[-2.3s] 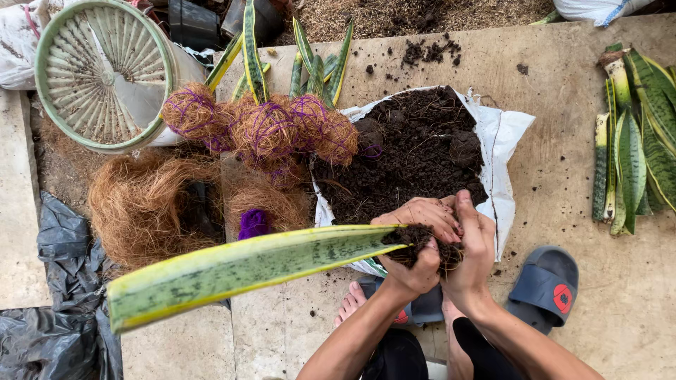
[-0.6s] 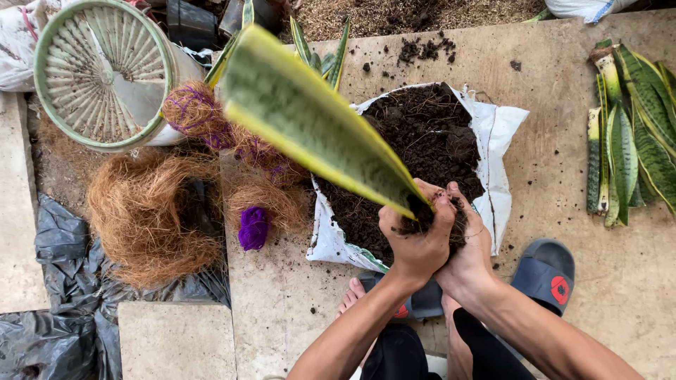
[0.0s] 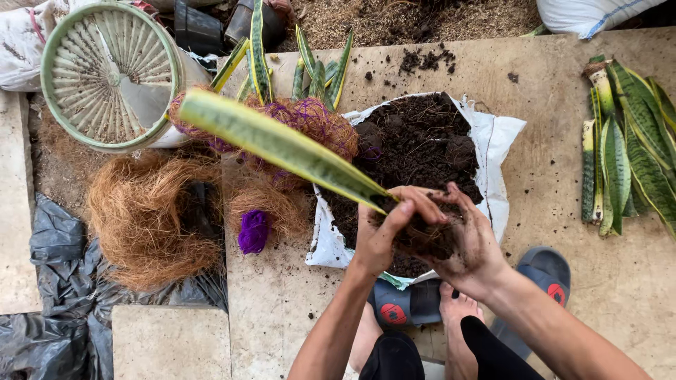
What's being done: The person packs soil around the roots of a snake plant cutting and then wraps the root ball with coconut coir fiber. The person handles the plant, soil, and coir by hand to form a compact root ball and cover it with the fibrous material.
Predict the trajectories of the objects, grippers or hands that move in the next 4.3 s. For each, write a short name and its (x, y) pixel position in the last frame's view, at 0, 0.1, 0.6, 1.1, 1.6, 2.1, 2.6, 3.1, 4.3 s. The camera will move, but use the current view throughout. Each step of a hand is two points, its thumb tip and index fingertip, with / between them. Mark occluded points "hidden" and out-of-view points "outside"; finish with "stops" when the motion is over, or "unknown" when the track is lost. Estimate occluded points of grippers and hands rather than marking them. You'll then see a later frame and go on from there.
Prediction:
snake plant cutting with soil root ball: (317, 164) (312, 173) (313, 224) (344, 191) (318, 198) (339, 193) (329, 204) (336, 180) (401, 154)
left hand: (413, 204)/(430, 218) (397, 191)/(414, 216) (405, 229)/(426, 243) (439, 227)/(445, 241) (384, 225)/(403, 212) (420, 227)/(417, 202) (411, 248)/(407, 209) (435, 221)/(430, 224) (371, 197)/(421, 188)
right hand: (462, 195)/(425, 198) (479, 198)/(427, 197) (465, 208)/(429, 215) (472, 210)/(430, 215) (469, 221)/(428, 220) (476, 222)/(442, 226) (461, 214)/(430, 216) (447, 225)/(455, 203) (436, 263)/(417, 181)

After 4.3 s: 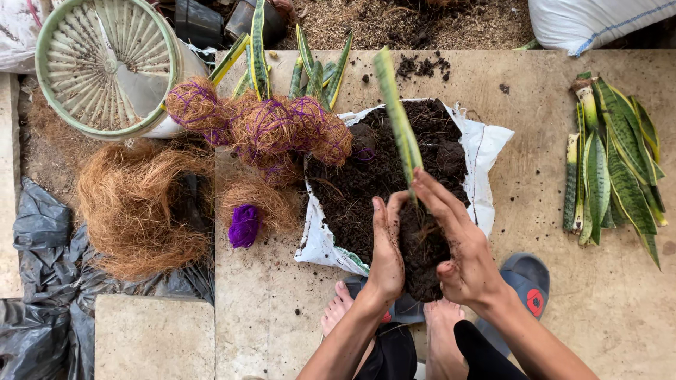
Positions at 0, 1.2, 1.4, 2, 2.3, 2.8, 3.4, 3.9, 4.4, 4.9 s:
snake plant cutting with soil root ball: (408, 158) (392, 162) (392, 161) (395, 151) (390, 151) (378, 160) (330, 217) (370, 283) (363, 276) (347, 272)
left hand: (375, 199)/(422, 192) (383, 212)/(403, 202) (387, 209)/(412, 198) (396, 216)/(410, 198) (396, 215)/(409, 197) (388, 218)/(400, 195) (454, 242)/(452, 227) (444, 230)/(439, 234) (443, 226)/(436, 231) (452, 237)/(452, 235)
right hand: (444, 266)/(423, 186) (420, 262)/(404, 221) (422, 263)/(406, 225) (434, 288)/(417, 236) (438, 276)/(415, 238) (436, 289)/(404, 240) (473, 193)/(430, 212) (439, 209)/(433, 219) (449, 201)/(426, 230) (483, 185)/(434, 200)

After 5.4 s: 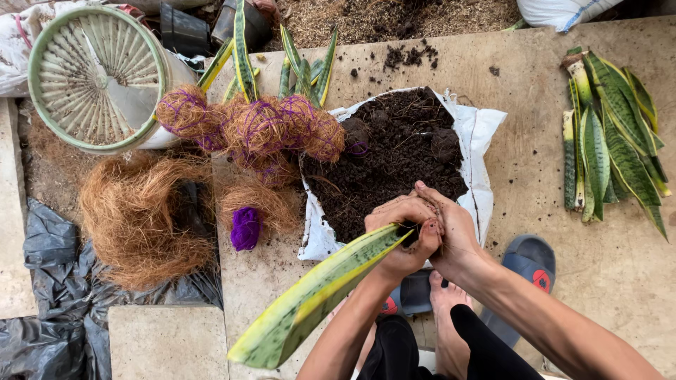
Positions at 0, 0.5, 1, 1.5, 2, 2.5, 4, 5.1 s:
snake plant cutting with soil root ball: (343, 272) (293, 213) (273, 224) (311, 248) (297, 210) (302, 210) (310, 190) (298, 247)
left hand: (435, 219)/(428, 224) (368, 184)/(383, 201) (388, 205)/(403, 221) (418, 211)/(425, 226) (371, 197)/(388, 198) (409, 196)/(411, 206) (380, 201)/(397, 230) (366, 212)/(398, 234)
right hand: (425, 185)/(421, 202) (467, 176)/(394, 181) (499, 194)/(402, 181) (449, 190)/(418, 200) (468, 214)/(414, 172) (464, 179)/(434, 206) (480, 164)/(389, 155) (458, 174)/(395, 162)

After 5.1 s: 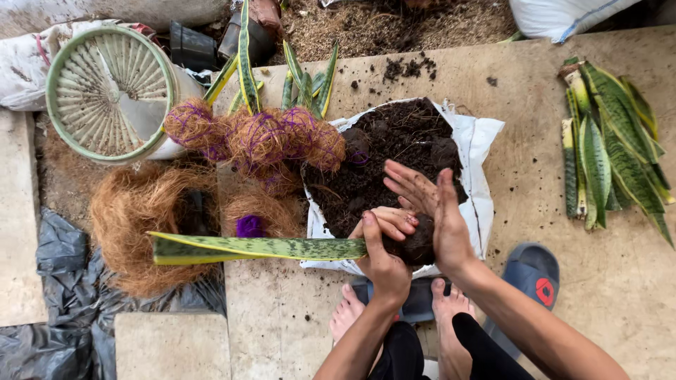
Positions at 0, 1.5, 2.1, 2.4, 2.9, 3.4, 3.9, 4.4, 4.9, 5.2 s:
snake plant cutting with soil root ball: (301, 249) (311, 223) (316, 267) (316, 249) (323, 273) (317, 267) (293, 237) (306, 230) (291, 232) (304, 224)
left hand: (366, 214)/(397, 236) (410, 209)/(427, 213) (380, 255)/(407, 255) (393, 243)/(404, 220) (365, 256)/(393, 231) (361, 265)/(394, 242) (345, 239)/(375, 227) (359, 218)/(369, 210) (363, 227)/(367, 216) (363, 223)/(366, 210)
right hand: (453, 176)/(394, 167) (437, 148)/(411, 190) (405, 195)/(428, 230) (416, 168)/(417, 197) (377, 170)/(405, 221) (390, 172)/(413, 213) (424, 174)/(415, 211) (385, 229)/(399, 177) (392, 217)/(388, 196) (428, 211)/(403, 184)

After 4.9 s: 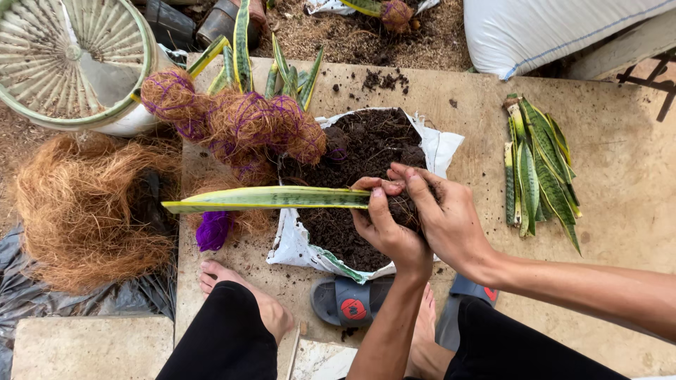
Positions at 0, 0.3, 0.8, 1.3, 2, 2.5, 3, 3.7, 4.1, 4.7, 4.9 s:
snake plant cutting with soil root ball: (301, 197) (315, 189) (328, 174) (326, 190) (286, 204) (268, 208) (262, 212) (278, 206) (284, 201) (291, 219) (292, 228)
left hand: (377, 192)/(379, 182) (377, 187)/(380, 176) (376, 178)/(394, 186) (344, 205)/(358, 181) (297, 223)/(312, 188) (281, 227)/(297, 192) (273, 225)/(295, 197) (314, 204)/(333, 198) (323, 196)/(338, 194) (362, 197)/(372, 201) (366, 199)/(373, 204)
right hand: (409, 178)/(397, 166) (456, 159)/(412, 154) (446, 197)/(415, 168) (442, 179)/(425, 175) (350, 194)/(351, 156) (328, 199)/(344, 167) (356, 182)/(355, 184) (359, 216)/(356, 182) (408, 164)/(382, 176) (394, 175)/(380, 188) (395, 172)/(381, 188)

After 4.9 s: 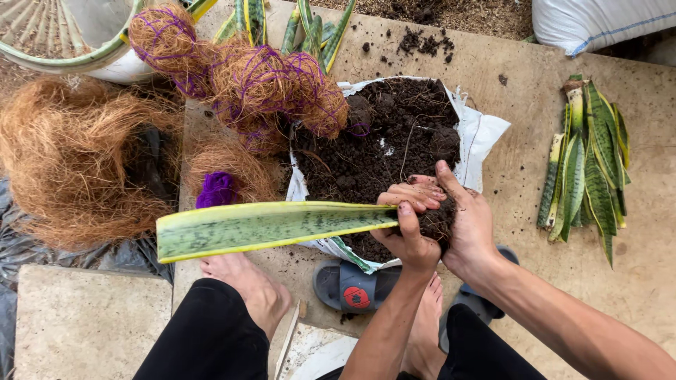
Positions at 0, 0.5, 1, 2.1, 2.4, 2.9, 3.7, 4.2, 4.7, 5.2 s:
snake plant cutting with soil root ball: (312, 220) (323, 195) (319, 226) (324, 200) (319, 201) (326, 197) (345, 151) (387, 118) (397, 109) (428, 117)
left hand: (407, 203)/(414, 206) (407, 191)/(419, 193) (415, 208)/(414, 213) (395, 207)/(401, 211) (398, 205)/(404, 210) (387, 201)/(396, 210) (381, 203)/(413, 178) (407, 194)/(431, 188) (389, 180)/(423, 182) (414, 194)/(443, 195)
right hand: (444, 165)/(420, 179) (497, 194)/(434, 174) (478, 207)/(436, 203) (556, 168)/(448, 143) (508, 186)/(449, 139) (540, 190)/(451, 131) (531, 183)/(462, 128) (532, 168)/(500, 89) (478, 271)/(448, 167) (460, 291)/(444, 189)

